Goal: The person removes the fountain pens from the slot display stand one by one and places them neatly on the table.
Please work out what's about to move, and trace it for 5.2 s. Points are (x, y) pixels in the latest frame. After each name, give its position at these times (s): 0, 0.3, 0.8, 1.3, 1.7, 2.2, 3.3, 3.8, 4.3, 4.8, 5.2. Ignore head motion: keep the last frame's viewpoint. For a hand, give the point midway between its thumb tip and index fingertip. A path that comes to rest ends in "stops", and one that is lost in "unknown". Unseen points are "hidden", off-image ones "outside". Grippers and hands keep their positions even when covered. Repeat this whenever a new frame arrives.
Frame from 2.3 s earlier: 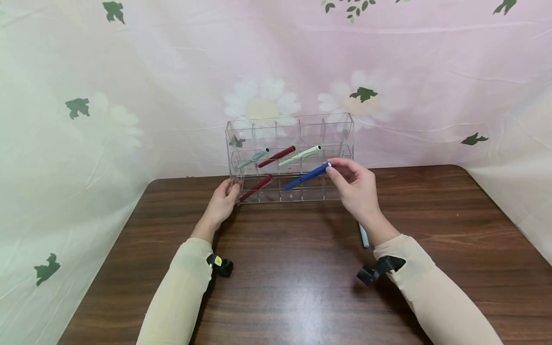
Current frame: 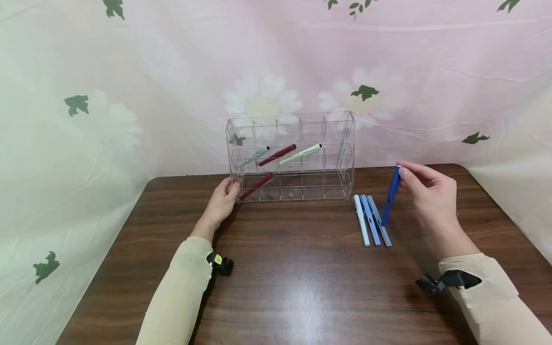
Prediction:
dark blue fountain pen: (391, 196) (396, 204) (391, 217) (388, 221) stops
right hand: (407, 166) (406, 173) (394, 187) (386, 193) (384, 194) (388, 194) (370, 168) (356, 161) (343, 156) (334, 150) (326, 146)

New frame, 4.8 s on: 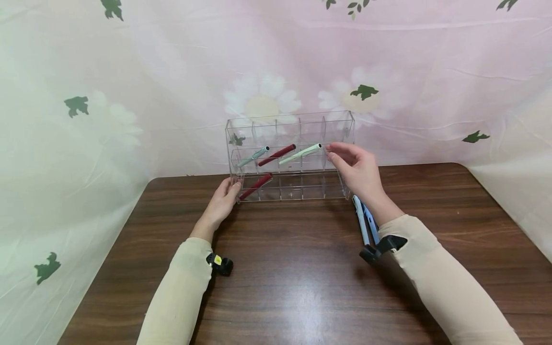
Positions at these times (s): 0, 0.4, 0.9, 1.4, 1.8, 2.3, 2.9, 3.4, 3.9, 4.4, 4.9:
pale green fountain pen: (301, 153) (301, 153) (301, 153) (306, 149) (314, 146) (326, 144) (342, 157) (357, 175) (372, 187) (387, 196) (398, 208)
right hand: (333, 149) (325, 146) (319, 145) (325, 140) (337, 134) (351, 130) (368, 136) (378, 148) (388, 156) (397, 164) (402, 176)

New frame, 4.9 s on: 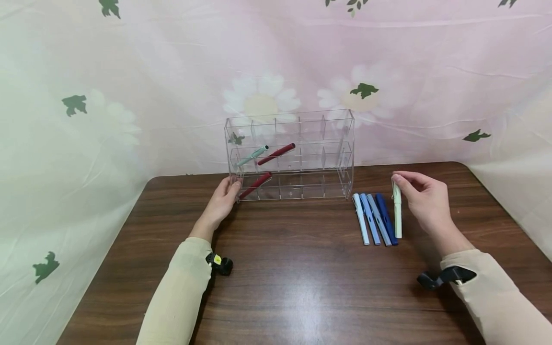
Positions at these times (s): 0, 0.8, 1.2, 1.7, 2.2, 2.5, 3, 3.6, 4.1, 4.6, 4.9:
pale green fountain pen: (398, 208) (396, 219) (395, 220) (394, 221) (388, 212) stops
right hand: (403, 175) (398, 189) (395, 191) (396, 193) (402, 189) (401, 184) (384, 176) (353, 174) (335, 173) (317, 173) (309, 173)

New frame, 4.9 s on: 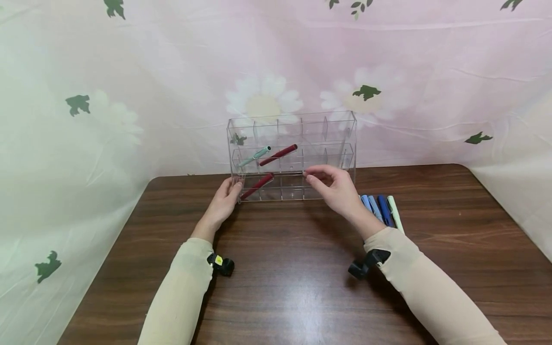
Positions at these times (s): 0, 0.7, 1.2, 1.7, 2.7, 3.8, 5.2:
dark red fountain pen: (279, 154) (279, 154) (279, 154) (280, 154) (303, 142) (355, 159) (397, 196)
right hand: (311, 174) (307, 155) (299, 148) (296, 145) (328, 128) (377, 133) (408, 165)

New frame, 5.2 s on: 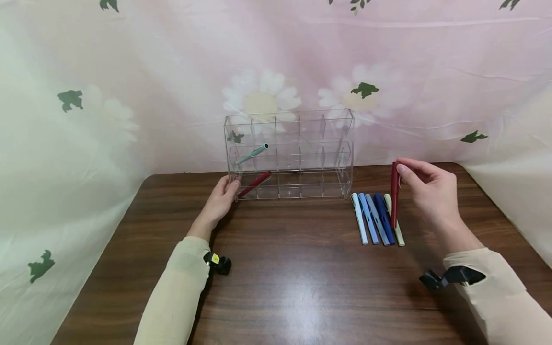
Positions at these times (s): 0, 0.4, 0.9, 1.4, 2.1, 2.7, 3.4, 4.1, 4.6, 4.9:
dark red fountain pen: (394, 195) (401, 202) (406, 213) (408, 218) stops
right hand: (405, 164) (409, 173) (410, 185) (405, 190) (407, 192) (407, 193) (408, 188) (370, 176) (339, 171) (327, 170)

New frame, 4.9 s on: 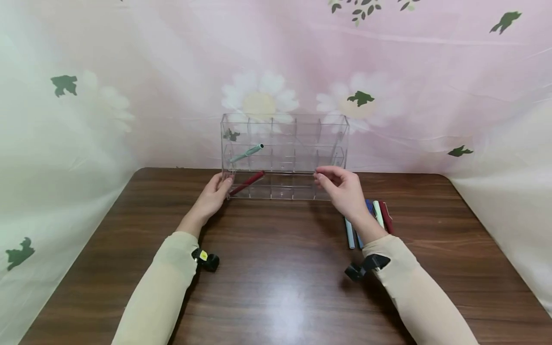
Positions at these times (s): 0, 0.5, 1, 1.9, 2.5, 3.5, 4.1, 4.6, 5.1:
dark red fountain pen: (248, 183) (248, 183) (248, 183) (248, 184) (250, 181) (283, 163) (318, 167) (349, 175) (378, 184)
right hand: (321, 174) (303, 174) (285, 174) (265, 176) (267, 172) (306, 152) (340, 147) (371, 152) (399, 159)

